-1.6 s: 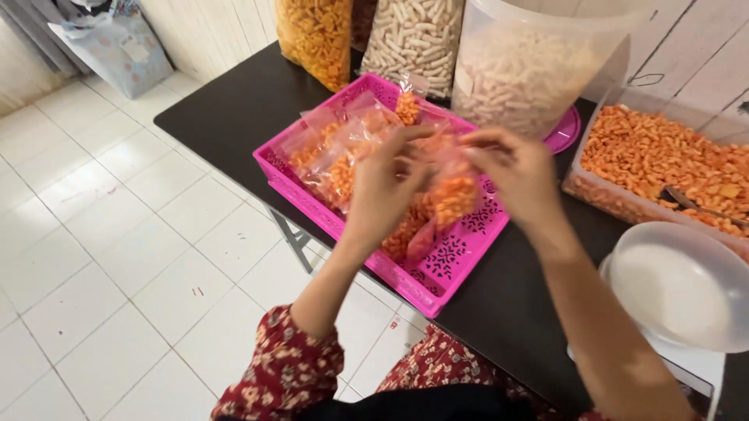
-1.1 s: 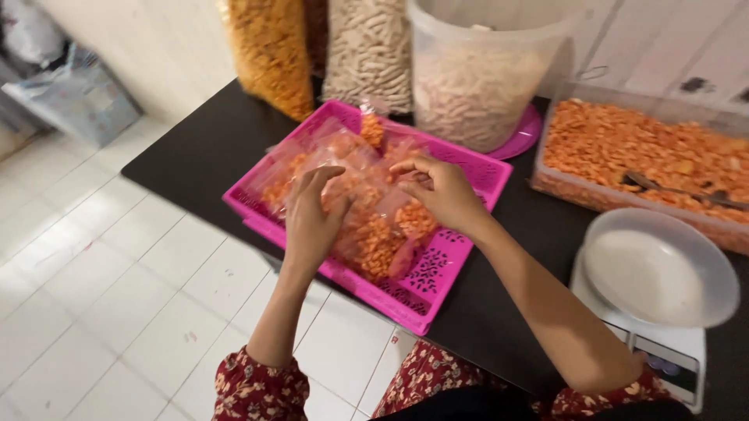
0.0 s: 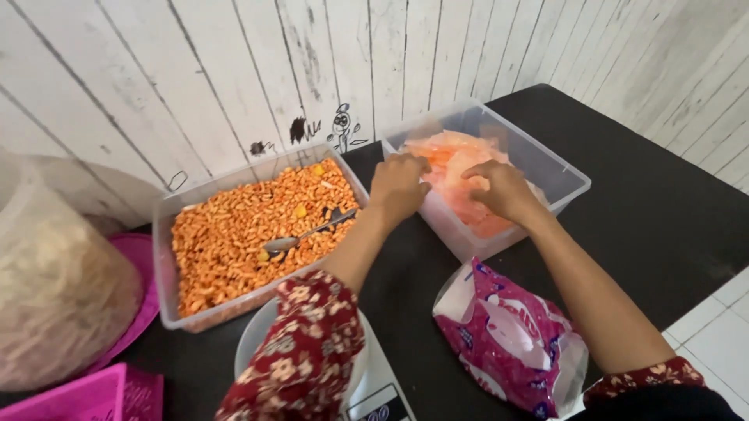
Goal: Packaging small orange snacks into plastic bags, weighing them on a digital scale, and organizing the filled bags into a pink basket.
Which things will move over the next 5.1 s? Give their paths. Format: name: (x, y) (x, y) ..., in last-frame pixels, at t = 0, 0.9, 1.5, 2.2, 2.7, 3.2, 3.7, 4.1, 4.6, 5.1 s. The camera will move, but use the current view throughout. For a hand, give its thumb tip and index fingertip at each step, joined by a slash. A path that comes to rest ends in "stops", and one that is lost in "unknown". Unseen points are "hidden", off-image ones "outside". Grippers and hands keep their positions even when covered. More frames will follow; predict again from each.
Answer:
small clear zip bag: hidden (473, 170) (465, 148) (429, 135) (264, 199) (265, 203) (265, 220) (265, 204) (267, 210) (222, 217)
left hand: (427, 185)/(429, 170) (435, 167)/(434, 150) (475, 160)/(456, 127) (390, 152)/(381, 92) (275, 202)/(267, 193) (258, 225)/(255, 234) (266, 234)/(262, 249) (280, 239)/(252, 184) (287, 228)/(268, 187) (248, 216)/(211, 198)
right hand: (473, 194)/(464, 179) (496, 167)/(492, 162) (478, 150)/(476, 148) (444, 125)/(443, 128) (265, 201)/(271, 196) (279, 207)/(284, 208) (286, 217)/(282, 216) (283, 217)/(271, 204) (276, 215)/(265, 204) (342, 218)/(337, 218)

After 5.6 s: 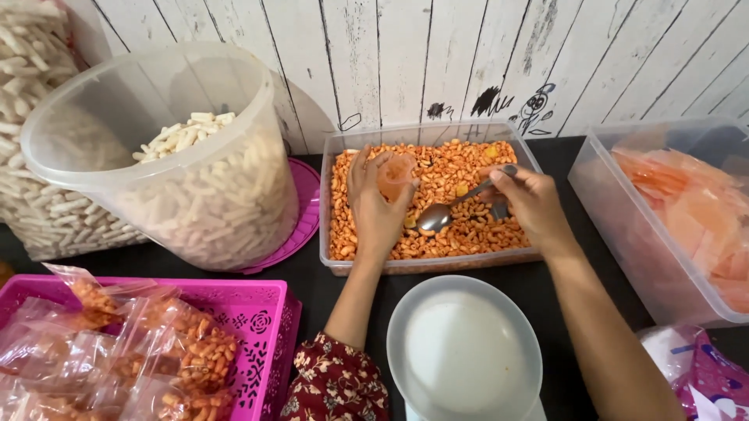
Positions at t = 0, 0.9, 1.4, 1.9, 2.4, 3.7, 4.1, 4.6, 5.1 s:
small clear zip bag: (396, 175) (418, 187) (428, 197) (411, 184) (411, 186) (399, 199) (401, 195) (417, 199) (414, 207)
metal spoon: (460, 200) (511, 171) (460, 190) (491, 195) (490, 195) (468, 210) (501, 184) (463, 185) (483, 197)
left hand: (418, 181)/(391, 155) (428, 201)/(416, 168) (443, 221)/(432, 183) (432, 194)/(410, 163) (430, 195)/(408, 164) (412, 179)/(401, 159) (422, 200)/(412, 175) (433, 212)/(424, 183) (415, 182)/(416, 157)
right hand: (493, 172)/(484, 169) (559, 147)/(550, 141) (469, 181)/(469, 165) (518, 159)/(515, 155) (534, 163)/(528, 155) (486, 184)/(481, 175) (547, 157)/(543, 148) (487, 175)/(490, 162) (525, 173)/(531, 155)

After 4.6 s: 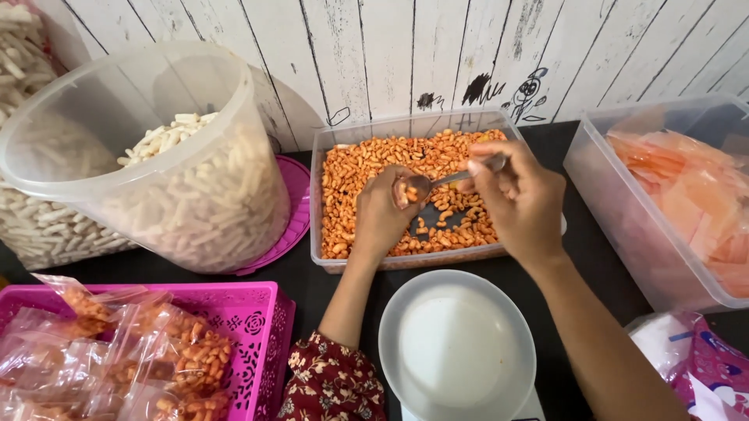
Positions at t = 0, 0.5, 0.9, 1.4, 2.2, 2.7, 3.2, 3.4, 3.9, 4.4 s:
small clear zip bag: (407, 193) (403, 202) (402, 205) (440, 179) (485, 319) (466, 333) (455, 315) (454, 324) (454, 325) (454, 316)
metal spoon: (451, 178) (476, 188) (454, 200) stops
left hand: (424, 206)/(413, 177) (402, 177)/(404, 151) (402, 174)/(423, 157) (465, 212)/(449, 153) (499, 321)/(477, 262) (446, 289)/(438, 277) (429, 273)/(421, 239) (431, 274)/(429, 244) (437, 271)/(436, 246) (432, 262)/(422, 227)
right hand: (473, 168)/(476, 154) (516, 163)/(522, 143) (462, 179)/(475, 150) (427, 209)/(434, 168) (486, 288)/(490, 254) (468, 282)/(469, 268) (462, 263)/(468, 226) (467, 265)/(472, 232) (463, 267)/(460, 248) (484, 258)/(485, 236)

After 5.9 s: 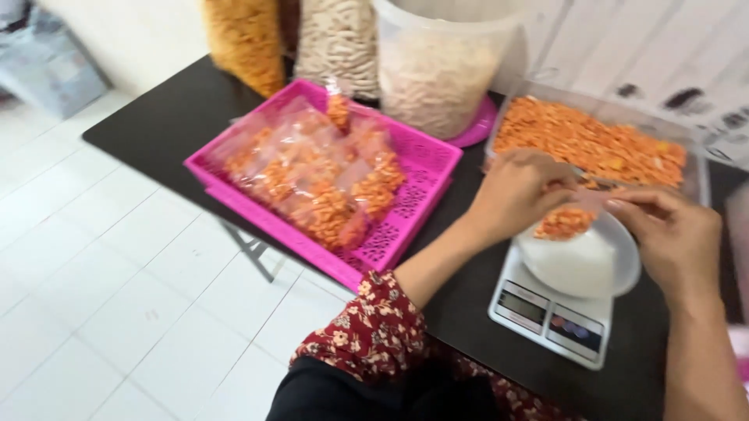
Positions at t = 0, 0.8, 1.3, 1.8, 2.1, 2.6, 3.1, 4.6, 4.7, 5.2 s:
small clear zip bag: (568, 216) (327, 121) (340, 126) stops
small clear zip bag: hidden hidden hidden hidden hidden hidden outside (680, 162) (655, 150) (630, 133)
left hand: (576, 194)/(570, 189) (305, 120)/(300, 105) (316, 132)/(308, 110) (508, 146)/(519, 126) (679, 205)/(698, 179) outside outside (676, 144)/(677, 115) (659, 136)/(656, 110) (637, 120)/(634, 102)
right hand: (610, 204)/(614, 200) (326, 97)/(323, 89) (358, 133)/(353, 123) (561, 169)/(563, 157) outside outside outside (715, 178)/(721, 164) (703, 173)/(728, 159) (627, 147)/(633, 139)

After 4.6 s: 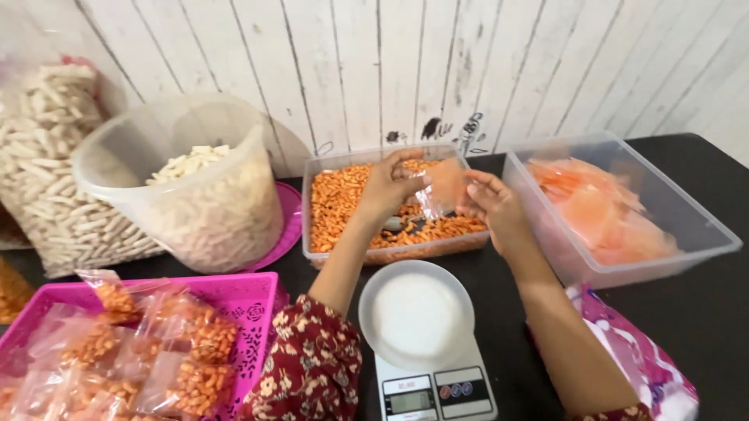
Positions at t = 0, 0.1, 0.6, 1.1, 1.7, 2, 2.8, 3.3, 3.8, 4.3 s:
small clear zip bag: (442, 188) (420, 190) (394, 188) (385, 175) (396, 179) (391, 186) (404, 197) stops
left hand: (429, 181)/(419, 156) (414, 181)/(403, 159) (392, 177)/(383, 162) (402, 180)/(384, 161) (393, 196)/(394, 193) (391, 196)/(390, 199) (409, 221)/(409, 167) (416, 215)/(412, 175) (419, 219)/(414, 174) (414, 218)/(412, 184)
right hand: (470, 189)/(468, 176) (461, 189)/(469, 170) (399, 200)/(398, 192) (399, 193)/(403, 189) (418, 186)/(427, 187) (412, 193)/(402, 198) (410, 204)/(405, 187) (416, 199)/(411, 189) stops

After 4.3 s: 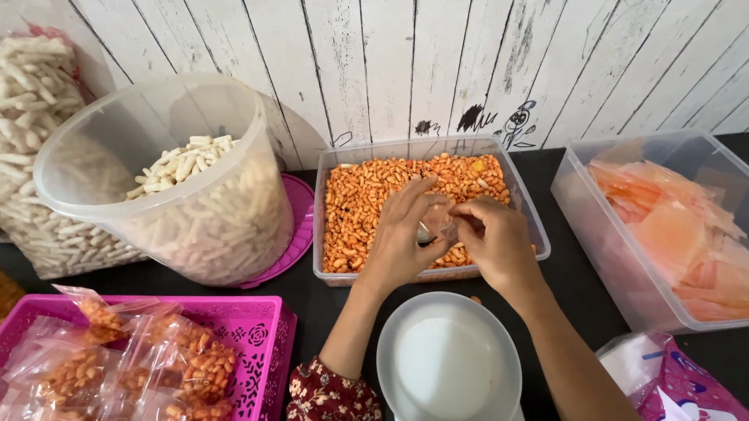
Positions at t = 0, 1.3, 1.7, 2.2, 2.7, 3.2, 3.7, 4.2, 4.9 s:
small clear zip bag: (438, 223) (352, 194) (337, 188) (334, 185) (364, 198) (377, 201) (377, 200) (366, 199) (378, 203)
metal spoon: hidden (440, 234) (429, 177) (392, 181) (446, 193) (430, 153) (397, 150) (415, 208) (443, 154)
left hand: (450, 244)/(450, 203) (375, 195)/(348, 179) (358, 187)/(330, 175) (354, 185)/(327, 172) (382, 196)/(361, 180) (397, 207)/(373, 188) (397, 207)/(375, 191) (391, 198)/(366, 181) (400, 209)/(375, 188)
right hand: (456, 220)/(450, 211) (474, 226)/(471, 224) (453, 150)/(457, 145) (422, 161)/(415, 168) (471, 158)/(467, 161) (460, 117)/(452, 118) (438, 98)/(424, 97) (438, 179)/(430, 179) (485, 115)/(478, 116)

